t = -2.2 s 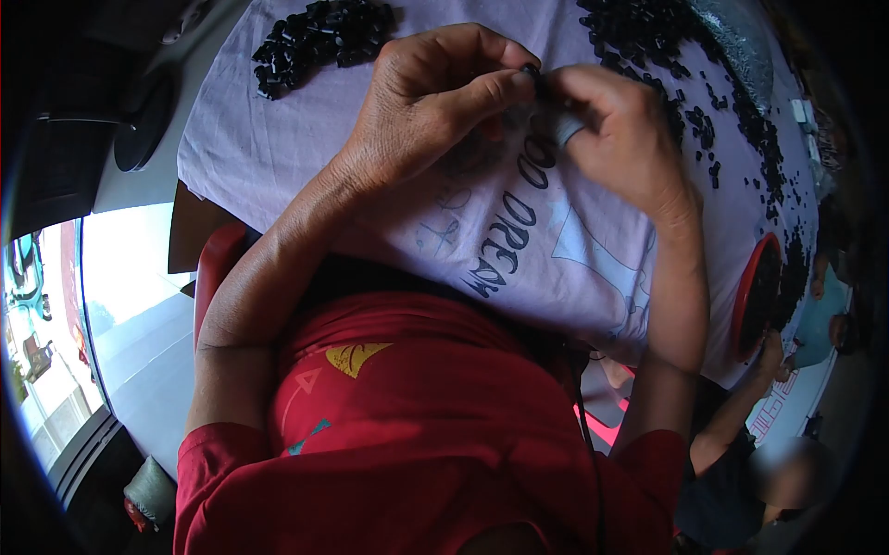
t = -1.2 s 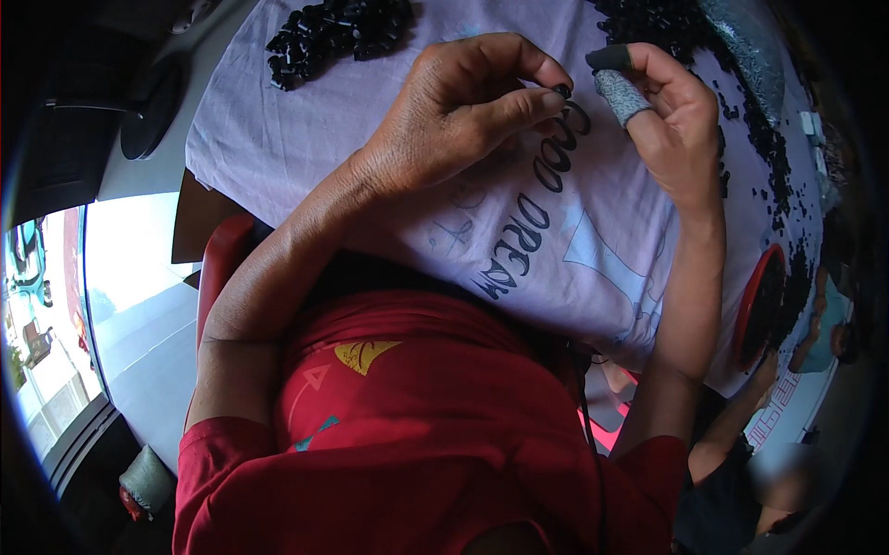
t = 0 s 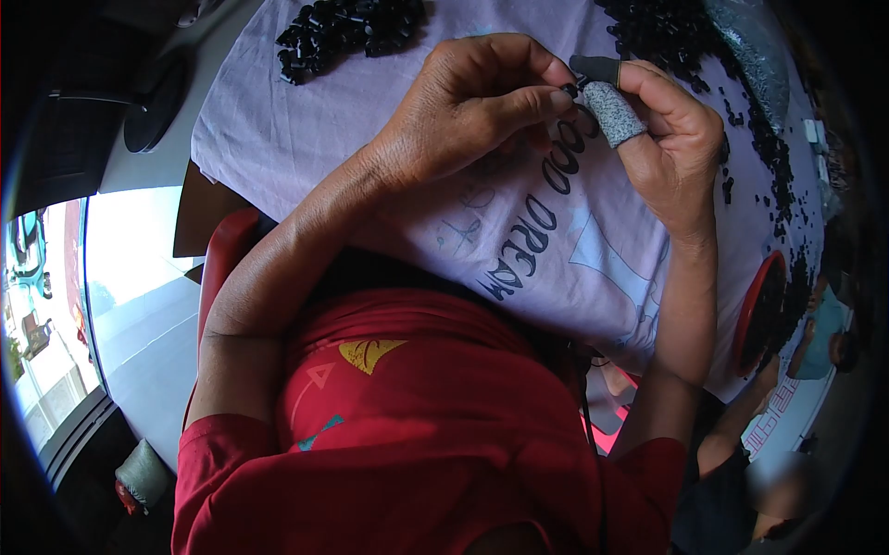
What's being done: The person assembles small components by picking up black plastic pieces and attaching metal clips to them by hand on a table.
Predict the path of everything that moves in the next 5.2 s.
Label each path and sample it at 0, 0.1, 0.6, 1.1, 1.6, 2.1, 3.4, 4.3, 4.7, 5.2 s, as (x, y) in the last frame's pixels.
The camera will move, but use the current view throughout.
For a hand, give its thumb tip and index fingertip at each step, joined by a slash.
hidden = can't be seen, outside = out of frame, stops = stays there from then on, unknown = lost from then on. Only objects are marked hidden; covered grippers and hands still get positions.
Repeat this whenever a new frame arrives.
small black plastic piece: (569, 90) (569, 91) (571, 97) (573, 95) (571, 100) (570, 104) (563, 105) (567, 116) (564, 108) (566, 106)
left hand: (567, 101)/(571, 89) (567, 102)/(572, 91) (570, 107)/(573, 94) (568, 105)/(570, 92) (568, 103)/(570, 99) (567, 104)/(570, 102) (561, 110)/(561, 107) (565, 115)/(564, 120) (563, 112)/(562, 107) (560, 107)/(563, 108)
right hand: (599, 101)/(593, 72) (599, 104)/(595, 76) (601, 113)/(600, 80) (598, 106)/(588, 83) (594, 108)/(588, 95) (594, 114)/(588, 104) (580, 120)/(580, 104) (584, 130)/(583, 121) (585, 130)/(587, 111) (584, 122)/(582, 83)

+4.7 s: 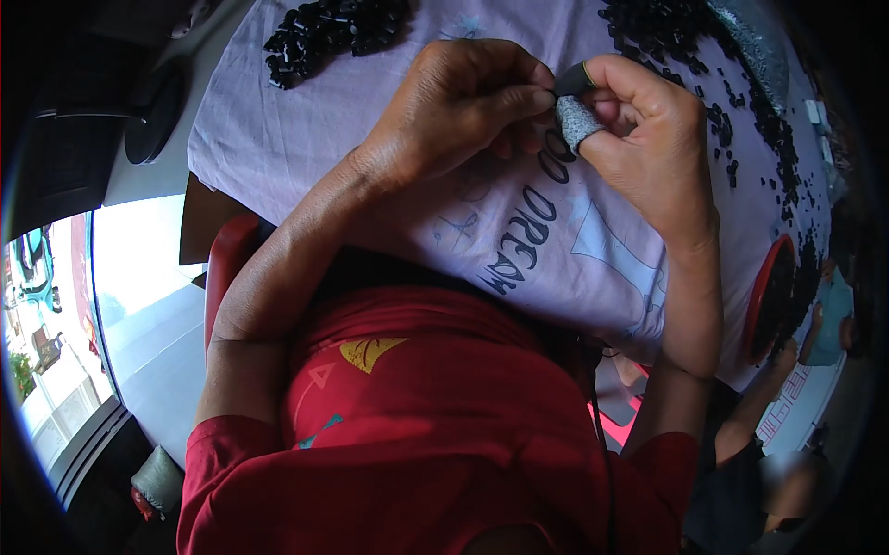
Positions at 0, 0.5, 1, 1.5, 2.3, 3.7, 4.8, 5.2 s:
left hand: (553, 99)/(553, 94) (550, 94)/(554, 95) (546, 69)/(548, 80) (549, 72)/(554, 83) (545, 70)/(552, 87) (551, 65)/(557, 83) outside (519, 198)/(556, 66)
right hand: (578, 116)/(579, 96) (576, 108)/(571, 68) (577, 105)/(577, 70) (571, 100)/(573, 68) (594, 100)/(573, 60) (592, 97)/(558, 50) (623, 73)/(616, 47) (663, 84)/(659, 74)

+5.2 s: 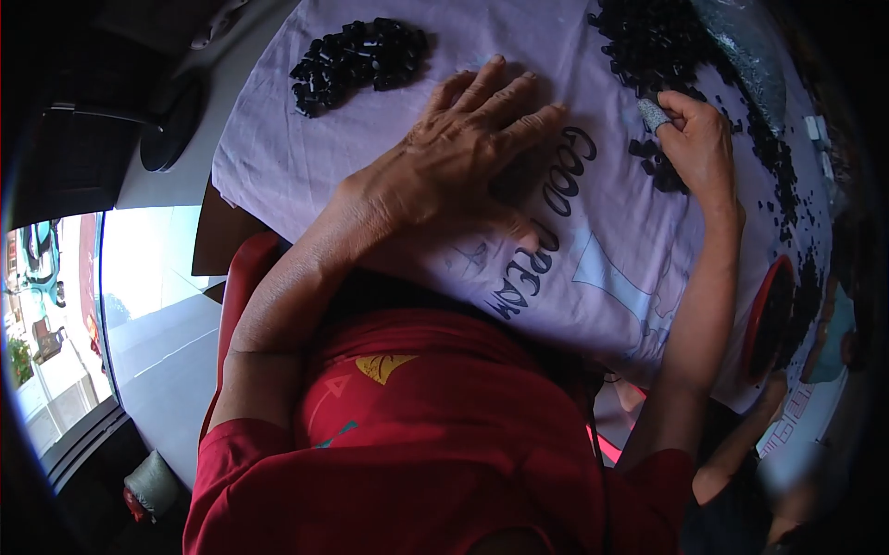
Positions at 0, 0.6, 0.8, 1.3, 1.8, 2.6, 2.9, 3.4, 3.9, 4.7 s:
left hand: (525, 230)/(561, 106) (541, 168)/(548, 91) (557, 179)/(562, 104) (571, 321)/(621, 256) (572, 313)/(614, 266) (577, 305)/(612, 264) stops
right hand: (661, 117)/(658, 108) (680, 147)/(675, 141) (687, 138)/(685, 135) (689, 146)/(684, 142) (693, 136)/(690, 119) (672, 106)/(664, 73) (672, 109)/(663, 75) (691, 125)/(682, 104) (688, 119)/(681, 97) (662, 124)/(657, 105)

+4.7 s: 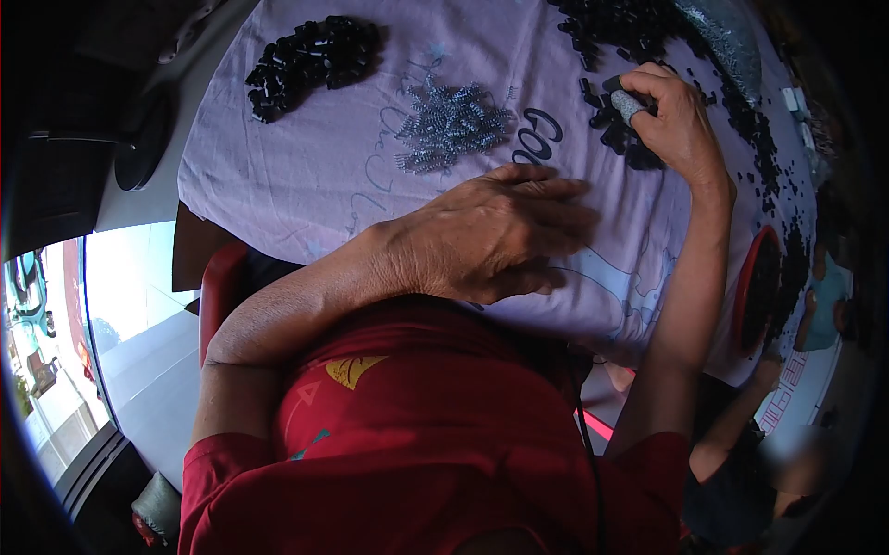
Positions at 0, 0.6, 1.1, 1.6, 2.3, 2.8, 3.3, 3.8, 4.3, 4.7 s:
small black plastic piece: hidden hidden hidden hidden hidden (562, 95) (523, 98) (490, 67) (503, 82) (518, 100)
right hand: (630, 98)/(623, 79) (631, 115)/(623, 103) (621, 110)/(627, 97) (598, 123)/(591, 106) (600, 107)/(585, 82) (592, 103)/(577, 80) (552, 110)/(540, 89) (545, 106)/(523, 97) (559, 101)/(541, 77) (561, 112)/(540, 76)

